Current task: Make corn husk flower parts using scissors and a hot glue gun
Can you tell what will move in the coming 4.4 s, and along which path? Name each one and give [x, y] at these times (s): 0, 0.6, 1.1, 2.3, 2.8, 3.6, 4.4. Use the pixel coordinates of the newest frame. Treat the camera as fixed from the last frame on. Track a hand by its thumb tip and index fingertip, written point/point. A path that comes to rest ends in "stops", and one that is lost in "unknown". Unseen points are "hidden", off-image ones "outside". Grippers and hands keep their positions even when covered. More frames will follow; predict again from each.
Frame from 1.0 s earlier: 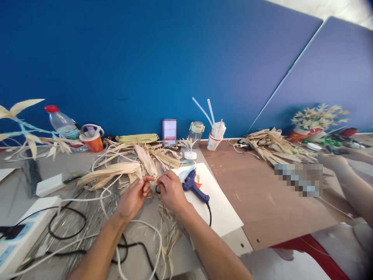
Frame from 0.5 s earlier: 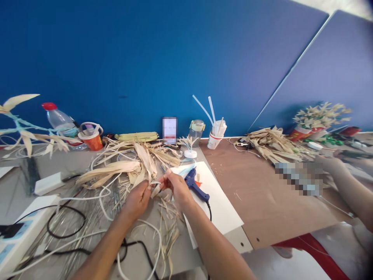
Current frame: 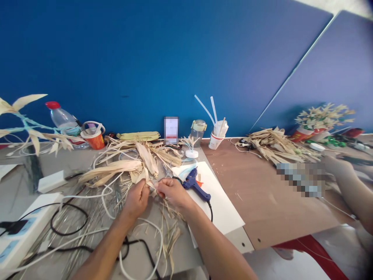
small corn husk strip: [152, 185] [154, 183] [153, 180] [154, 181] [153, 181] [147, 177] [143, 173]
left hand: [147, 185]/[147, 192] [150, 183]/[149, 190] [149, 180]/[153, 185] [152, 183]/[153, 193] unknown
right hand: [155, 184]/[160, 193] [169, 168]/[163, 178] [166, 170]/[163, 180] [158, 178]/[161, 186] [161, 177]/[163, 182] [165, 175]/[164, 178] [163, 184]/[160, 184]

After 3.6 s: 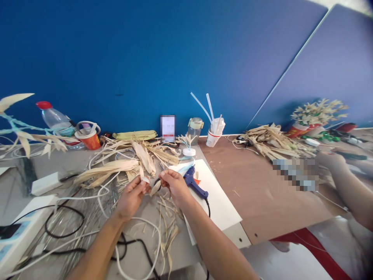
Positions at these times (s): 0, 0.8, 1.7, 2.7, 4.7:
black-handled scissors: [172, 179] [172, 179] [172, 179] [172, 179] [155, 177]
small corn husk strip: [143, 177] [139, 173] [142, 180] [142, 184] [137, 184]
right hand: [161, 174]/[161, 177] [160, 183]/[157, 183] [149, 184]/[153, 191] [151, 185]/[154, 187] [162, 173]/[160, 174]

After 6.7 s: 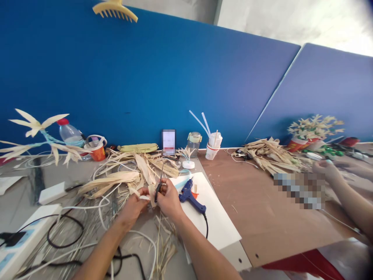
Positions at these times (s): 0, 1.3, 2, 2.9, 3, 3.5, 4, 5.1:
black-handled scissors: [160, 184] [144, 205] stops
small corn husk strip: [145, 195] [127, 184] [129, 186] [132, 186] [132, 186] [132, 187] [134, 185] [135, 185]
left hand: [153, 196]/[151, 196] [129, 183]/[121, 187] [133, 183]/[128, 186] [135, 185]/[129, 187] [135, 184]/[130, 188] [135, 184]/[130, 189] [137, 184]/[132, 189] [137, 186]/[133, 190]
right hand: [155, 194]/[157, 181] [142, 217]/[143, 210] [140, 218]/[141, 211] [140, 215]/[139, 209] [140, 214]/[140, 208] [141, 215]/[139, 209] [138, 217]/[138, 209] [140, 215]/[140, 208]

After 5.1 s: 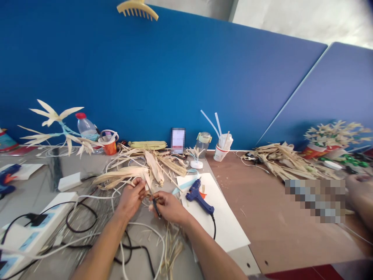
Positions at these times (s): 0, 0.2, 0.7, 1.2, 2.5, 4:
black-handled scissors: [153, 200] [154, 199] [154, 199] [155, 199] [159, 196] [176, 177]
small corn husk strip: [146, 180] [146, 180] [145, 182] [146, 183] [145, 183] [152, 190]
left hand: [148, 180]/[143, 184] [150, 181]/[144, 185] [148, 181]/[144, 185] [148, 181]/[144, 186] [148, 183]/[143, 190] [163, 193]/[160, 192]
right hand: [150, 208]/[150, 202] [151, 208]/[151, 201] [149, 208]/[150, 203] [150, 206]/[151, 203] [155, 202]/[156, 201] [169, 183]/[174, 175]

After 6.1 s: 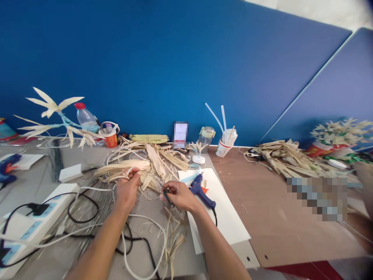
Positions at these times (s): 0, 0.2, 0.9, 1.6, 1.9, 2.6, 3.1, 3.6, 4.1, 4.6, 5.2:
black-handled scissors: [165, 191] [165, 192] [165, 190] [165, 192] [170, 184] [166, 194] [166, 196] [167, 197] [167, 196] [167, 198] [170, 178]
right hand: [162, 197]/[161, 195] [162, 197]/[162, 195] [162, 196]/[162, 195] [164, 199]/[163, 198] [166, 189]/[165, 185] [166, 202]/[165, 203] [166, 204]/[166, 206] [168, 203]/[169, 206] [168, 204]/[168, 206] [169, 206]/[167, 206] [170, 188]/[173, 175]

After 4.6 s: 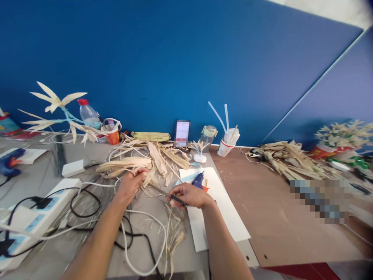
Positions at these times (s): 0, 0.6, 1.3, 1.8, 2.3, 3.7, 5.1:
black-handled scissors: [168, 195] [171, 176] [168, 177] [168, 181] stops
small corn husk strip: [142, 171] [141, 173] [157, 179] [157, 176] [160, 176] [161, 179] [165, 187]
left hand: [148, 174]/[147, 172] [151, 172]/[148, 173] [159, 177]/[158, 176] [157, 175]/[156, 175] [161, 178]/[161, 177] [162, 181]/[159, 177] [165, 190]/[164, 187]
right hand: [170, 203]/[168, 203] [171, 186]/[174, 173] [170, 183]/[170, 171] [173, 182]/[171, 175] [170, 175]/[169, 179] [173, 175]/[172, 178] [168, 183]/[168, 187]

